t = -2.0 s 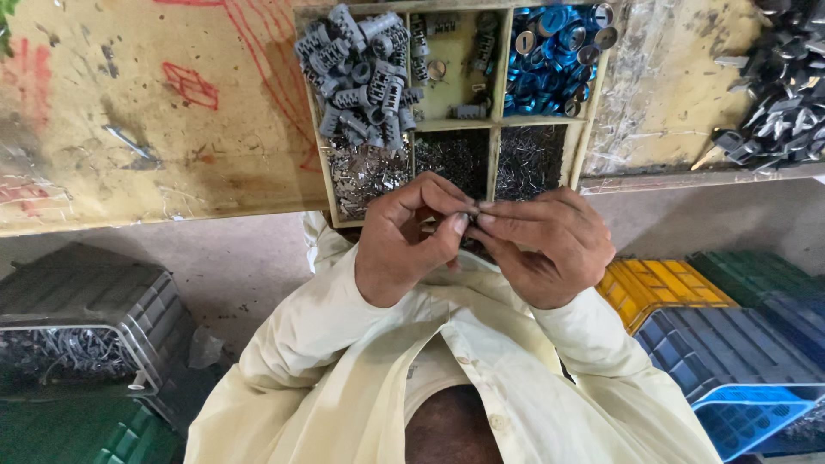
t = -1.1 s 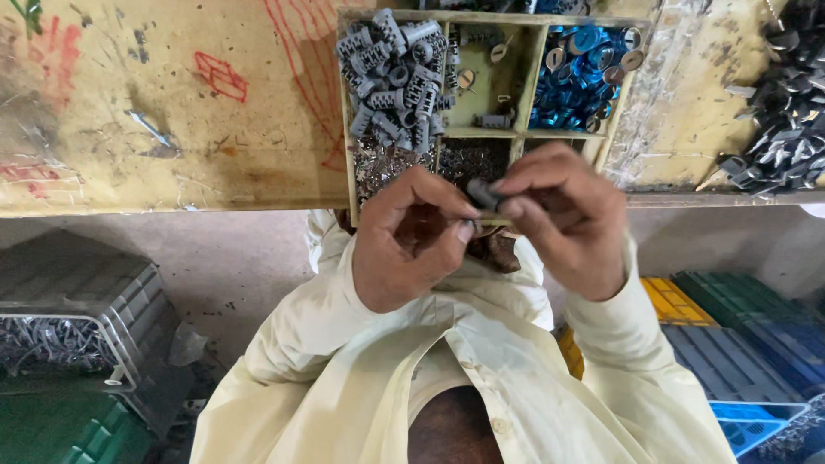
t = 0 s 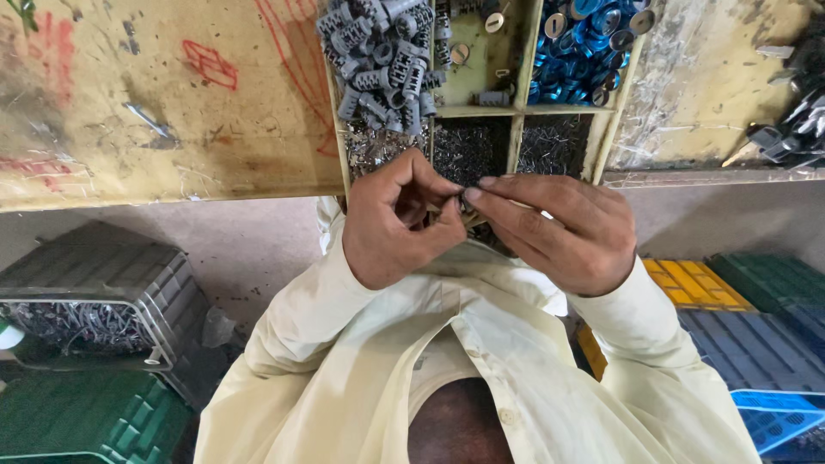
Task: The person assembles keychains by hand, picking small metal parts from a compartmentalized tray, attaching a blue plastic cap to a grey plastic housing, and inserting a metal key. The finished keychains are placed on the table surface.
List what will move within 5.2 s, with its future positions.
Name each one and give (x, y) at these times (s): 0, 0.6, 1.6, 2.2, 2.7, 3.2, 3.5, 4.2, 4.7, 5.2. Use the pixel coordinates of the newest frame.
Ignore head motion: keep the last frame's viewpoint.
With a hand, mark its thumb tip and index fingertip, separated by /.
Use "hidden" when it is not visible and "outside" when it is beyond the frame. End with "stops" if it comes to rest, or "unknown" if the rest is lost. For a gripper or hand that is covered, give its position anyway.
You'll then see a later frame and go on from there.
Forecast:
grey lock housing: (468, 204) (498, 236) (498, 206) (495, 220) (521, 235) (493, 203) (500, 218) (453, 257) (682, 67) (699, 71)
blue round cap: hidden hidden (507, 197) (493, 224) (520, 242) (494, 209) (504, 224) (469, 262) (569, 183) (688, 88)
bunch of black-headed keys on a ring: hidden hidden hidden hidden outside (716, 77) (620, 247) (493, 261) (670, 109) (670, 125)
left hand: (459, 213)/(441, 203) (477, 260)/(493, 215) (487, 226)/(501, 189) (483, 231)/(494, 201) (517, 262)/(521, 225) (488, 218)/(497, 192) (494, 234)/(513, 209) (468, 274)/(477, 254) (391, 189)/(386, 178) (383, 204)/(374, 184)
right hand: (491, 209)/(483, 195) (479, 250)/(504, 244) (525, 207)/(531, 191) (517, 224)/(522, 208) (552, 243)/(560, 221) (695, 127)/(707, 113) (645, 246)/(634, 217) (495, 273)/(501, 259) (673, 143)/(689, 123) (463, 176)/(461, 162)

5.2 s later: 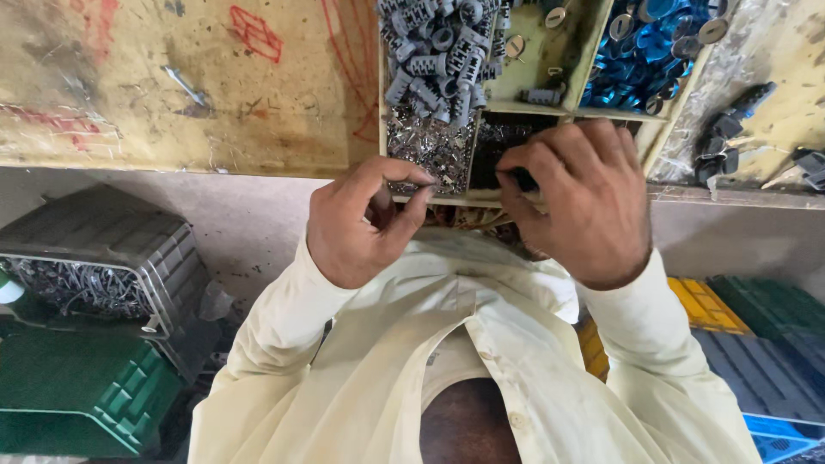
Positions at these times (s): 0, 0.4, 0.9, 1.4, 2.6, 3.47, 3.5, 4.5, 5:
small metal shutter piece: (431, 184) (423, 247) (525, 203) (532, 214) (561, 209) (542, 193) (542, 193) (485, 211) (489, 215)
left hand: (422, 198)/(416, 177) (412, 237)/(424, 238) (508, 207)/(511, 186) (514, 215)/(527, 189) (537, 209)/(558, 206) (521, 197)/(538, 197) (520, 197)/(537, 197) (480, 222)/(480, 205) (480, 225)/(476, 204)
right hand: (506, 177)/(509, 163) (535, 185)/(543, 177) (554, 204)/(562, 196) (544, 218)/(553, 208) (565, 213)/(595, 216) (550, 202)/(556, 215) (549, 203)/(556, 216) (559, 115)/(528, 83) (547, 110)/(548, 79)

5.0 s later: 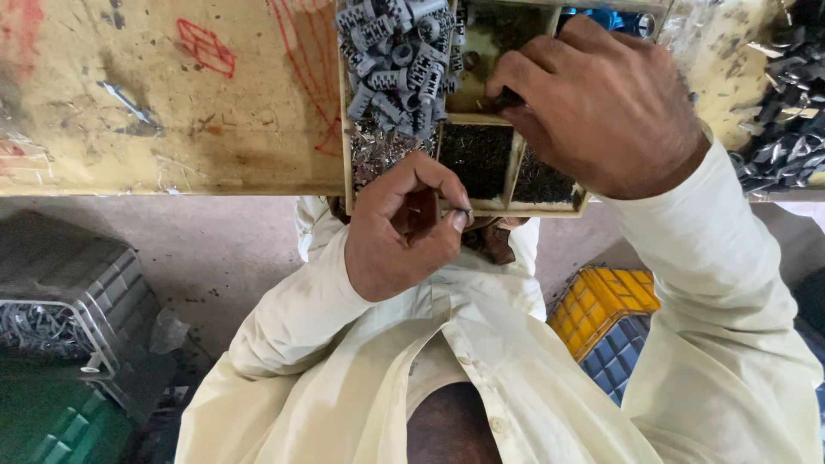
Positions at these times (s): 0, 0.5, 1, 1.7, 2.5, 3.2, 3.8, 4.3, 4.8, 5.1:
grey lock housing: (685, 102) (685, 102) (685, 102) (685, 102) (685, 102) (685, 102) (685, 102) (685, 102) (550, 166) (530, 145)
grey lock housing: (505, 99) (497, 216) (489, 217) (503, 215) (473, 194) (476, 210) (515, 225) (550, 237) (536, 237) (503, 232)
blue round cap: (674, 116) (674, 116) (674, 116) (674, 116) (674, 116) (674, 116) (674, 116) (674, 116) (557, 173) (534, 154)
blue round cap: hidden hidden hidden hidden (508, 30) (503, 196) (495, 246) (563, 242) (549, 243) (513, 234)
bunch of black-headed keys on a ring: (664, 147) (664, 147) (664, 147) (664, 147) (664, 147) (664, 147) (664, 147) (664, 147) (591, 215) (550, 198)
small metal shutter piece: (464, 217) (485, 216) (478, 212) hidden hidden hidden hidden hidden hidden hidden
left hand: (456, 226)/(452, 206) (467, 225)/(464, 212) (469, 225)/(456, 212) (490, 232)/(493, 200) (464, 217)/(478, 180) (467, 222)/(491, 196) (485, 257)/(502, 239) (541, 260)/(564, 224) (520, 257)/(542, 229) (487, 245)/(504, 225)
right hand: (512, 115)/(511, 86) (502, 222)/(521, 199) (498, 208)/(508, 197) (491, 204)/(524, 184) (539, 85)/(543, 76) (507, 212)/(548, 172) (511, 246)/(511, 239) (700, 177)/(716, 156) (601, 247)/(655, 219) (539, 241)/(586, 223)

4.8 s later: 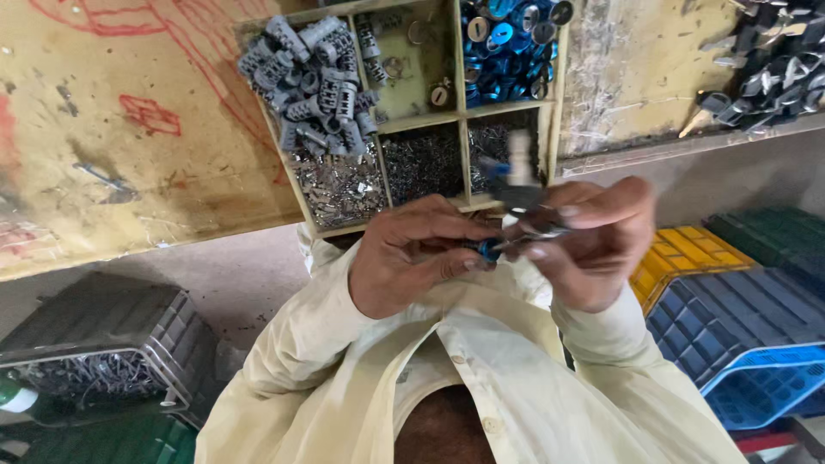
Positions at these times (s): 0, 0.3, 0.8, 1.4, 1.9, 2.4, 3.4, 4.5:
grey lock housing: (490, 166) (455, 153) (475, 160) (632, 102) (651, 25) stops
grey lock housing: (473, 246) (446, 244) (476, 269) (624, 152) (652, 91) stops
blue round cap: (500, 171) (464, 160) (483, 173) (655, 99) (638, 41) stops
blue round cap: (489, 249) (461, 243) (493, 269) (565, 184) (637, 97) stops
bunch of black-headed keys on a ring: (528, 213) (478, 205) (499, 226) (673, 117) (618, 82) stops
small metal shutter piece: hidden hidden hidden hidden (358, 218) (365, 217) (425, 232) (441, 237)
left hand: (468, 266)/(485, 234) (438, 258)/(454, 234) (470, 273)/(491, 252) (398, 247)/(388, 228) (350, 232)/(339, 219) (353, 227)/(343, 216) (411, 239)/(413, 216) (429, 249)/(428, 234)
right hand: (542, 245)/(591, 208) (476, 250)/(511, 226) (542, 258)/(539, 235) (618, 169)/(648, 152) (412, 197)/(409, 182) (439, 193)/(436, 183) (447, 230)/(440, 221) (506, 179)/(512, 177)

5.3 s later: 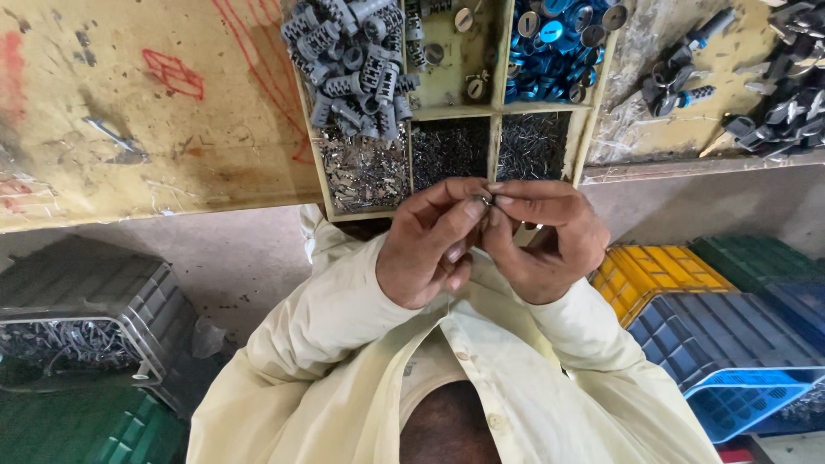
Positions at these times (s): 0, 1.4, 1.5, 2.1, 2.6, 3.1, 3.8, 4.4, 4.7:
grey lock housing: hidden (442, 68) (446, 153) (445, 218) (449, 208) (399, 207) (421, 196) (455, 210) (483, 351)
blue round cap: (434, 54) (434, 54) (434, 54) (434, 54) (434, 54) (446, 102) (463, 173) (468, 206) (485, 356)
small metal shutter piece: (485, 201) (401, 209) (408, 212) (434, 215) hidden hidden hidden hidden hidden
left hand: (468, 208)/(484, 200) (391, 219)/(384, 202) (395, 222)/(389, 204) (433, 237)/(411, 218) (435, 217)/(436, 189) (396, 228)/(396, 199) (417, 229)/(421, 166) (450, 220)/(453, 192) (465, 377)/(490, 341)
right hand: (495, 201)/(516, 202) (451, 74)/(454, 64) (456, 150)/(467, 128) (471, 218)/(454, 198) (444, 209)/(470, 196) (436, 69)/(435, 63) (467, 169)/(469, 153) (485, 214)/(494, 193) (494, 351)/(488, 311)

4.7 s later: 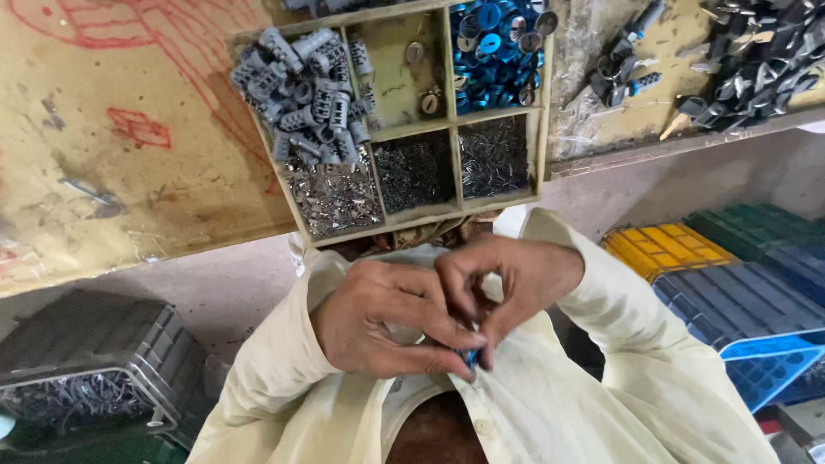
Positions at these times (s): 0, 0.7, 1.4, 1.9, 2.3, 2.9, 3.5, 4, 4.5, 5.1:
grey lock housing: (651, 15) (575, 65) (414, 171) (771, 78) outside stops
grey lock housing: (648, 80) (565, 118) (459, 166) (646, 96) (724, 70) stops
grey lock housing: (460, 351) (467, 243) (442, 247) (656, 141) (634, 125) stops
blue round cap: (635, 32) (589, 76) hidden hidden hidden hidden hidden hidden hidden hidden
blue round cap: (634, 86) (558, 127) (457, 180) (654, 97) (712, 72) stops
blue round cap: (472, 356) (483, 246) (582, 194) (671, 147) (646, 106) stops
bunch of black-headed keys on a ring: (612, 73) (641, 120) (453, 215) (694, 120) (682, 54) stops
small metal shutter piece: hidden hidden hidden hidden hidden (366, 210) (410, 205) (408, 213) (411, 217) (406, 239)
left hand: (447, 379)/(466, 341) (466, 260)/(482, 228) (435, 243)/(444, 230) (373, 240)/(364, 213) (347, 215)/(343, 200) (355, 219)/(348, 207) (398, 218)/(396, 204) (394, 226)/(396, 206) (397, 237)/(405, 220) (391, 243)/(397, 228)
right hand: (477, 350)/(468, 312) (640, 157)/(683, 122) (439, 286)/(489, 232) (645, 153)/(720, 123) (440, 174)/(441, 147) (426, 196)/(433, 174) (425, 202)/(428, 183) (428, 220)/(422, 213) (428, 233)/(434, 217) (444, 176)/(455, 156)

